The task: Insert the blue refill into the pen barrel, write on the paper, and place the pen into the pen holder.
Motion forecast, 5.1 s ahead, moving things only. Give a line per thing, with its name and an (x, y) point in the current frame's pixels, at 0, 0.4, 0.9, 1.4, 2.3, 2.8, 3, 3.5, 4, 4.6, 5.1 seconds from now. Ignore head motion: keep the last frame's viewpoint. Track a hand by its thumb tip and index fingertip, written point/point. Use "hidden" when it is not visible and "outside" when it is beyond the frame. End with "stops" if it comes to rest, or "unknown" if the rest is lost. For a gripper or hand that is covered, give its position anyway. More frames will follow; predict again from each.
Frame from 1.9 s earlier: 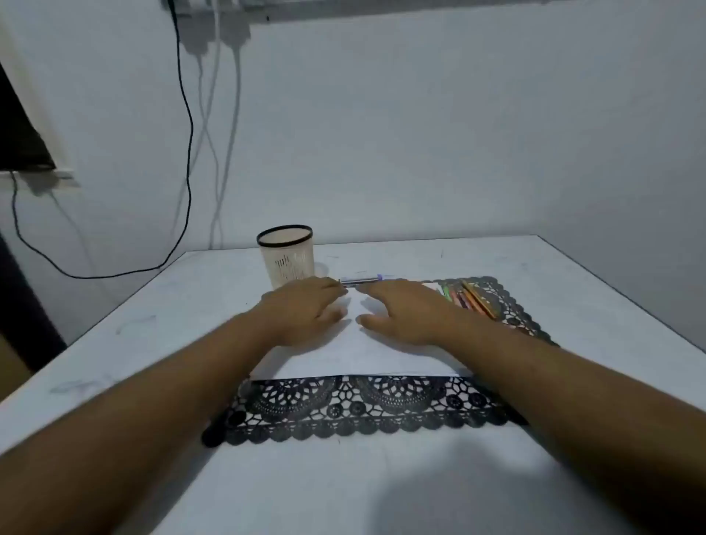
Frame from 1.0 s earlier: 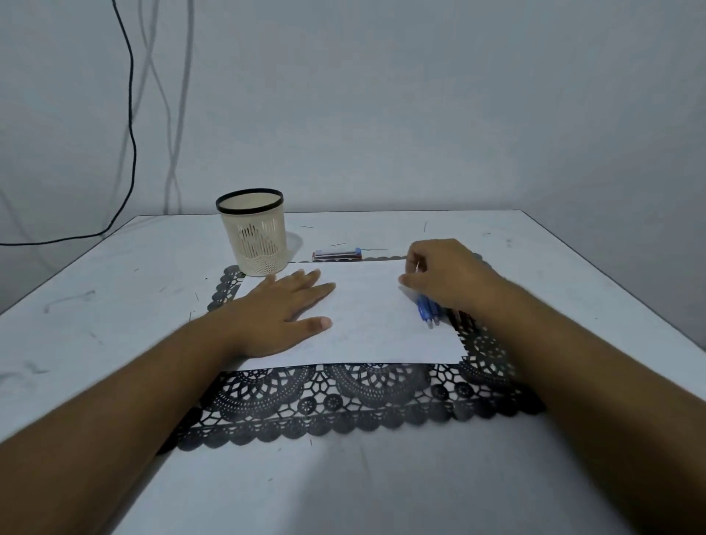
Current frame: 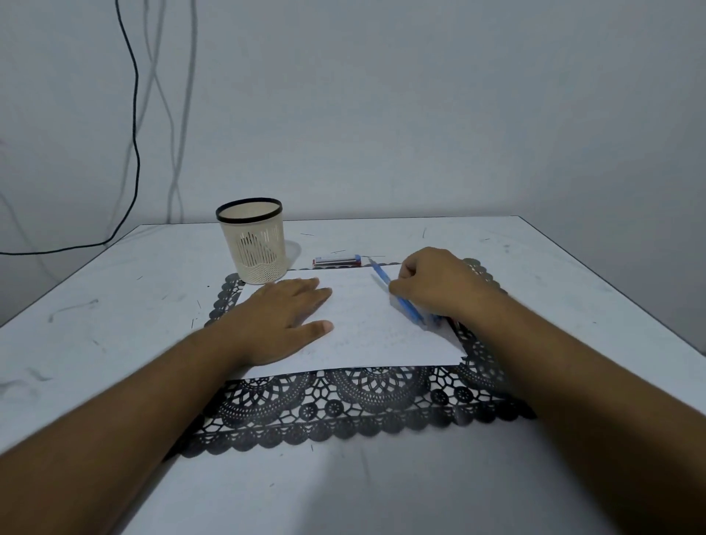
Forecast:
blue mechanical pencil: (395, 290) (323, 296) (311, 298) stops
left hand: (328, 320)/(330, 286) (327, 301)/(322, 293) (304, 293)/(310, 295) (308, 299)/(309, 299) stops
right hand: (399, 286)/(412, 297) (328, 291)/(337, 302) (363, 295)/(359, 299) (350, 299)/(353, 303) (357, 296)/(358, 299) (365, 283)/(362, 290) (362, 285)/(359, 291) (351, 296)/(350, 299) (351, 296)/(353, 301) (353, 295)/(353, 300) (362, 290)/(362, 295)

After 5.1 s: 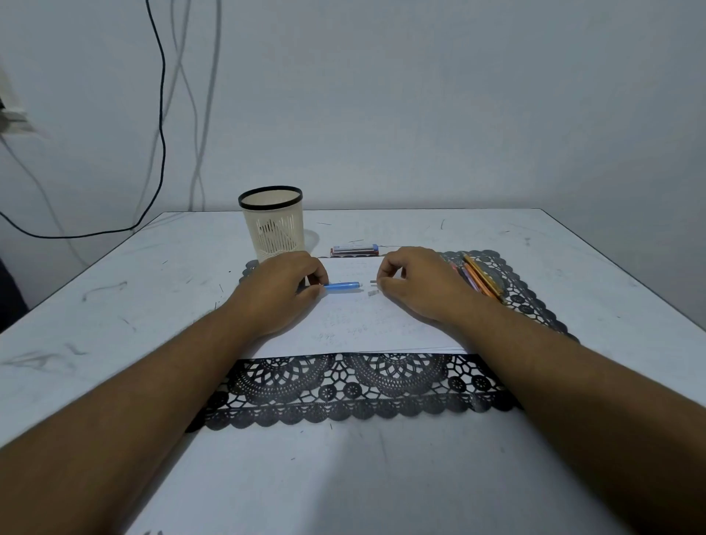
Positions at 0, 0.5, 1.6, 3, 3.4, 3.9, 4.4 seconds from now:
blue mechanical pencil: (327, 288) (328, 289) (337, 298) stops
red lead refill case: (354, 253) (354, 253) (354, 253) (354, 247) (357, 242) (343, 241) (337, 255)
left hand: (322, 286)/(325, 286) (324, 287)/(327, 288) (333, 295)/(333, 292) (338, 293)/(338, 289) (337, 292)/(338, 289) (333, 268)/(331, 228) (324, 265)/(327, 251)
right hand: (380, 278)/(380, 283) (381, 276)/(378, 282) (379, 250)/(372, 249) (373, 246)/(373, 249) (375, 242)/(379, 244) (368, 239)/(372, 245) (363, 264)/(360, 254)

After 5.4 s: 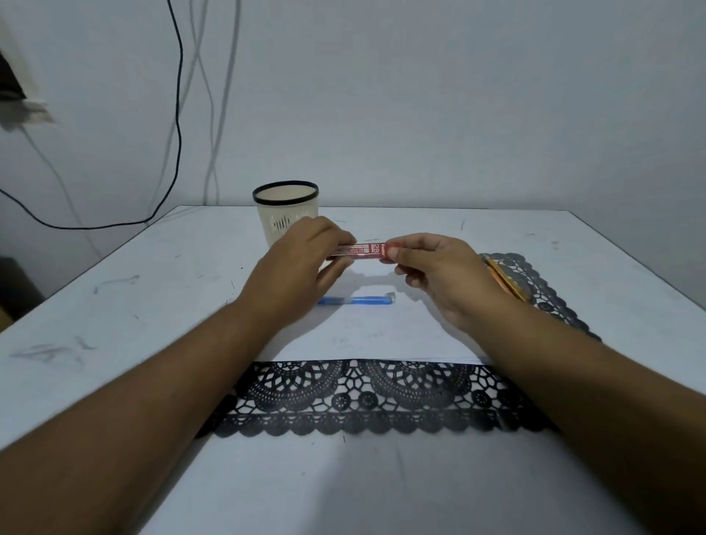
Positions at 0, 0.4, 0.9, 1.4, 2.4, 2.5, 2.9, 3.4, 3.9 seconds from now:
left hand: (348, 258)/(349, 241) (349, 241)/(349, 223) (352, 239)/(355, 221) (357, 245)/(359, 227) (350, 267)/(347, 243) (353, 272)/(352, 247) (356, 278)/(358, 258) stops
right hand: (393, 252)/(389, 247) (375, 263)/(367, 261) (372, 269)/(361, 267) (375, 274)/(361, 272) (389, 253)/(386, 254) (392, 252)/(390, 253) stops

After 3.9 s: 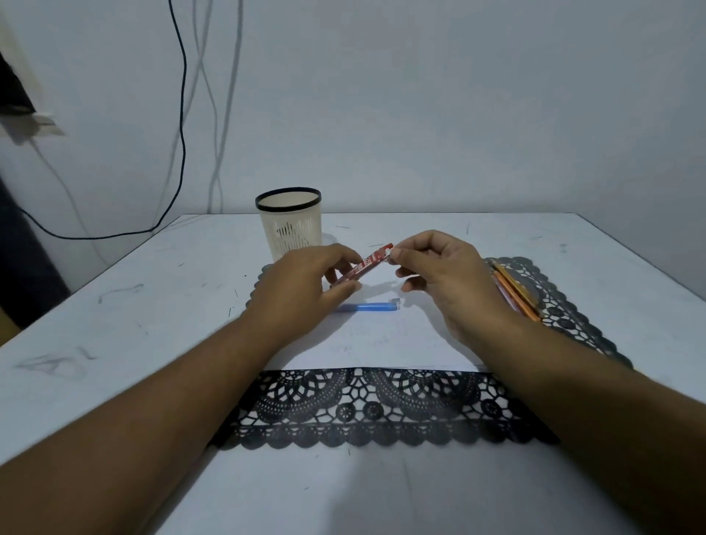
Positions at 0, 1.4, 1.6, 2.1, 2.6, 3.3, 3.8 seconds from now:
thin pencil lead: hidden (387, 256) (388, 253) (387, 256) (386, 256) (385, 257) (400, 239)
right hand: (396, 255)/(395, 254) (405, 246)/(400, 246) (408, 243)/(402, 244) (405, 245)/(405, 243) (401, 248)/(400, 239) (400, 241)/(404, 241) (421, 219)/(426, 216)

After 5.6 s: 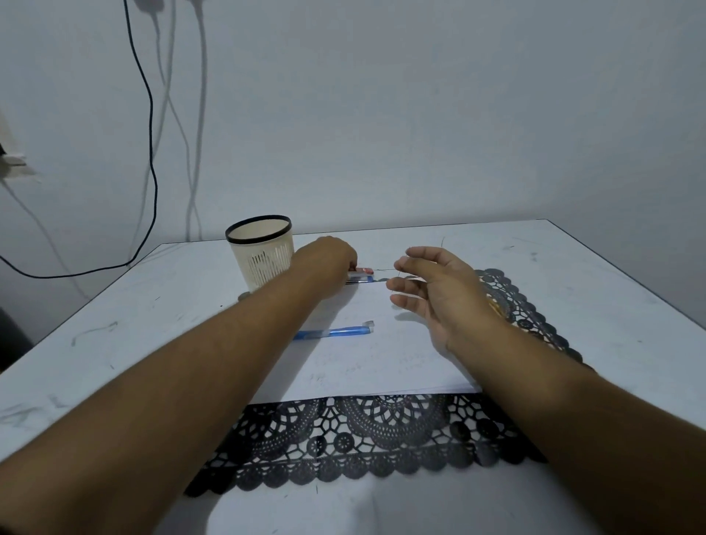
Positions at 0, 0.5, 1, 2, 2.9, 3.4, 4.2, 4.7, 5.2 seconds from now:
blue mechanical pencil: (328, 333) (328, 333) (331, 331) (326, 306) (326, 306) (326, 305) (318, 304) stops
thin pencil lead: (441, 247) hidden hidden hidden (368, 271) (359, 279) hidden hidden hidden
left hand: (340, 267)/(351, 264) (343, 286)/(346, 287) (328, 326)/(330, 332) (326, 306)/(334, 317) (329, 305)/(337, 317) (329, 305)/(337, 317) (320, 304)/(329, 313) stops
right hand: (397, 264)/(403, 251) (399, 265)/(404, 251) (391, 268)/(397, 257) (383, 254)/(390, 248) (382, 252)/(390, 245) (376, 258)/(387, 247) (374, 303)/(371, 309) (371, 312)/(369, 316) (370, 311)/(367, 319)

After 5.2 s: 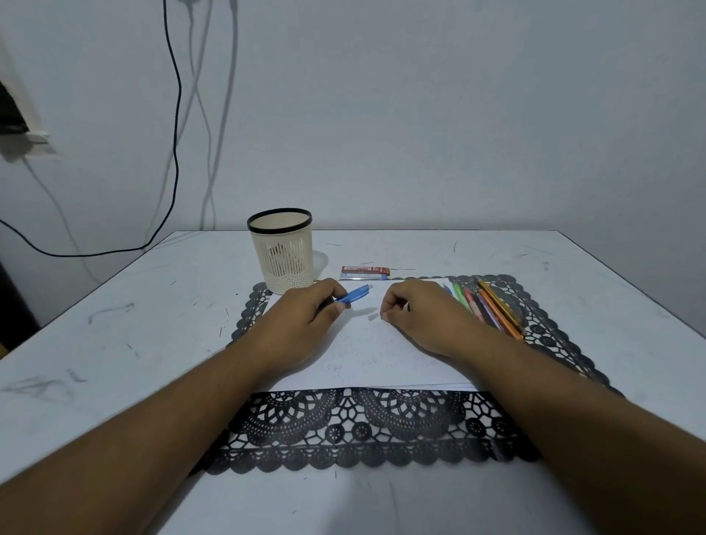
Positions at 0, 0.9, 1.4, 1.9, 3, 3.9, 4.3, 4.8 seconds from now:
blue mechanical pencil: (340, 301) (344, 302) (342, 301) (343, 300) (340, 301) (346, 302) (367, 281) (402, 276)
small clear pencil cap: (383, 315) (373, 289) (372, 287) (374, 288) (370, 290) (376, 293) (403, 240) (448, 235)
left hand: (342, 300)/(350, 309) (345, 302)/(352, 310) (343, 300)/(350, 308) (344, 299)/(349, 302) (339, 298)/(343, 306) (347, 300)/(353, 305) (352, 301)/(372, 283) (360, 315)/(362, 317)
right hand: (385, 308)/(382, 315) (379, 289)/(377, 287) (379, 286)/(378, 286) (382, 284)/(378, 289) (387, 288)/(381, 294) (379, 284)/(378, 286) (385, 262)/(379, 259) (444, 234)/(428, 259)

